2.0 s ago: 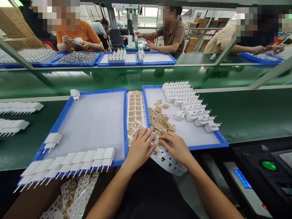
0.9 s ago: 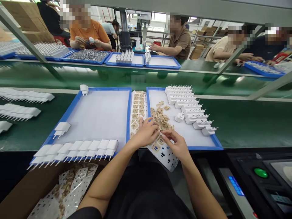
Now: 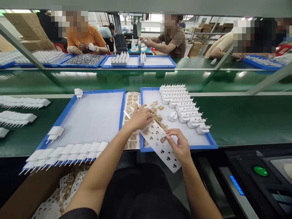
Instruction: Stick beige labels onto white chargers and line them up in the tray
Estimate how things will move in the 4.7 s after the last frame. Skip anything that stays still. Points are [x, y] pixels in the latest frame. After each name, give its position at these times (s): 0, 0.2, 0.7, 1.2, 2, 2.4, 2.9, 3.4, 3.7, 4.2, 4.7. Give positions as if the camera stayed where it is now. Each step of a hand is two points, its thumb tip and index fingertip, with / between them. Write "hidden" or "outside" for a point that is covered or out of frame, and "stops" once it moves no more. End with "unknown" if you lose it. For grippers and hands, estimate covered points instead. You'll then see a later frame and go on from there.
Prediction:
white label backing sheet: [157, 141] [150, 132] stops
white charger: [173, 116] [173, 116] [167, 133] [136, 150] [131, 149] [130, 149] [129, 147] stops
beige label: [163, 139] [161, 142] [169, 150] [138, 168] [132, 150] [131, 150] [136, 153] [132, 149] stops
left hand: [152, 119]/[152, 122] [162, 118]/[165, 108] [168, 135]/[164, 126] [136, 158]/[135, 144] [135, 152]/[129, 145] [134, 152]/[129, 145] [133, 151]/[128, 143] [136, 152]/[130, 144] [135, 153]/[130, 145] [135, 153]/[130, 145] [133, 152]/[128, 145]
right hand: [168, 136]/[168, 137] [166, 139]/[165, 140] [176, 146]/[175, 147] [141, 160]/[142, 160] [137, 144]/[137, 144] [136, 145]/[136, 145] [140, 148]/[141, 149] [136, 143]/[138, 143] [135, 143]/[137, 143] [135, 145]/[137, 143] [129, 152]/[130, 141]

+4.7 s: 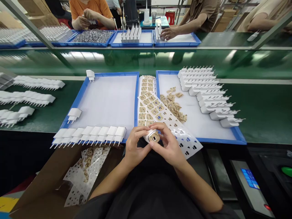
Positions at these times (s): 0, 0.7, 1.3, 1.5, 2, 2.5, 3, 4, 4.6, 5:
white label backing sheet: [169, 122] [169, 122] [169, 122] [169, 122] [169, 122] [169, 122] [174, 126] [167, 116] [168, 118] [168, 119]
white charger: [151, 136] [151, 139] [149, 139] [142, 136] [84, 108] [84, 110] stops
beige label: [154, 138] [153, 142] [150, 140] [169, 147] [179, 116] hidden hidden hidden hidden hidden
left hand: [153, 140]/[149, 134] [153, 140]/[149, 137] [153, 143]/[147, 134] [145, 142]/[139, 133] [91, 108]/[83, 107] [102, 107]/[95, 99] [157, 115]/[162, 107] [154, 116]/[159, 109] [154, 116]/[159, 109] [157, 116]/[162, 115]
right hand: [150, 141]/[151, 130] [154, 136]/[149, 133] [154, 137]/[153, 138] [175, 135]/[174, 136] [181, 116]/[180, 113] [178, 121]/[177, 114] [165, 118]/[162, 113] [160, 116]/[158, 115] [166, 117]/[164, 119] [166, 116]/[162, 115]

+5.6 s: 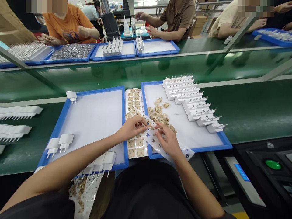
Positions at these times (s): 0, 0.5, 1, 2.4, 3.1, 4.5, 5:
white charger: [215, 128] [215, 128] [215, 128] [157, 157] [150, 155] [147, 153] [146, 153]
beige label: [151, 127] [156, 124] hidden [172, 167] [153, 156] [149, 155] [147, 154]
left hand: [149, 127]/[146, 126] [153, 126]/[149, 119] [199, 124]/[211, 114] [159, 165]/[154, 147] [153, 159]/[151, 148] [149, 153]/[148, 153] [149, 156]/[144, 149]
right hand: [156, 131]/[154, 123] [160, 125]/[160, 128] [199, 137]/[202, 137] [176, 158]/[175, 158] [158, 150]/[157, 149] [151, 149]/[151, 147] [153, 148]/[152, 150]

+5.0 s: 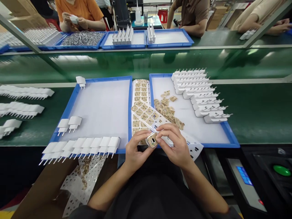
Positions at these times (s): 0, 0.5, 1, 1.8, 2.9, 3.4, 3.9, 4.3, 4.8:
white label backing sheet: [164, 125] [164, 125] [164, 125] [164, 130] [164, 132] [171, 130] stops
white charger: [151, 140] [146, 138] [84, 116] [82, 121] stops
white charger: hidden hidden hidden hidden hidden hidden [191, 89] [169, 141] [152, 138]
beige label: [152, 141] [163, 165] [178, 124] hidden hidden hidden hidden hidden hidden
beige label: hidden hidden hidden hidden [151, 113] [176, 126] [184, 126] [170, 161] [155, 143]
left hand: [153, 144]/[150, 136] [149, 144]/[144, 133] [89, 117]/[84, 113] [136, 115]/[137, 109] [149, 117]/[152, 111] [170, 100]/[172, 92] [183, 95]/[184, 88] [156, 148]/[156, 131] [151, 146]/[151, 131]
right hand: [159, 136]/[158, 138] [163, 152]/[163, 154] [180, 122]/[179, 117] [160, 123]/[156, 118] [155, 113]/[154, 114] [181, 123]/[180, 121] [190, 128]/[189, 129] [180, 154]/[181, 154] [160, 139]/[161, 140]

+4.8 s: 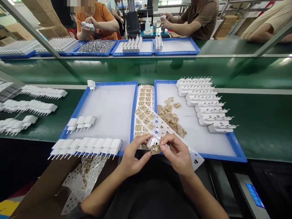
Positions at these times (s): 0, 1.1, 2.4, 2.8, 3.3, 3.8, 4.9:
white label backing sheet: [166, 132] [166, 132] [166, 132] [166, 132] [166, 132] [167, 137] [170, 139]
white charger: [153, 144] [151, 142] [149, 141] [109, 124] [96, 119] stops
beige label: [155, 149] [153, 143] [152, 146] [179, 131] hidden hidden hidden
left hand: [151, 151]/[152, 136] [150, 147]/[151, 136] [149, 147]/[146, 137] [115, 124]/[110, 120] [101, 117]/[93, 112] [148, 123]/[152, 117] [150, 125]/[155, 119]
right hand: [161, 145]/[162, 146] [157, 139]/[159, 140] [155, 145]/[152, 147] [179, 125]/[179, 119] [175, 126]/[174, 123] [154, 127]/[152, 120] [168, 124]/[167, 127]

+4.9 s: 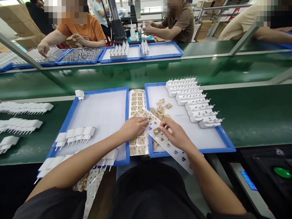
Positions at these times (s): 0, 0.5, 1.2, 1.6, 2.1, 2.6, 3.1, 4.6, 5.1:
white label backing sheet: [164, 140] [164, 133] stops
white charger: [181, 102] [183, 101] [162, 139] [145, 144] [144, 145] [144, 145] [144, 146] [140, 145] [100, 128]
beige label: [157, 131] [170, 139] [173, 158] [149, 167] [148, 149] [146, 146] [144, 147] [142, 155] [169, 124]
left hand: [144, 129]/[149, 122] [182, 107]/[187, 95] [163, 145]/[159, 128] [147, 151]/[141, 140] [143, 150]/[142, 139] [146, 149]/[142, 139] [145, 148]/[142, 139] [141, 150]/[137, 141] [103, 128]/[98, 128]
right hand: [161, 126]/[160, 129] [176, 137]/[175, 138] [179, 151]/[180, 153] [154, 159]/[155, 161] [153, 142]/[154, 143] [150, 140]/[151, 141] [147, 141]/[149, 140] [148, 155]/[146, 157] [173, 126]/[172, 122]

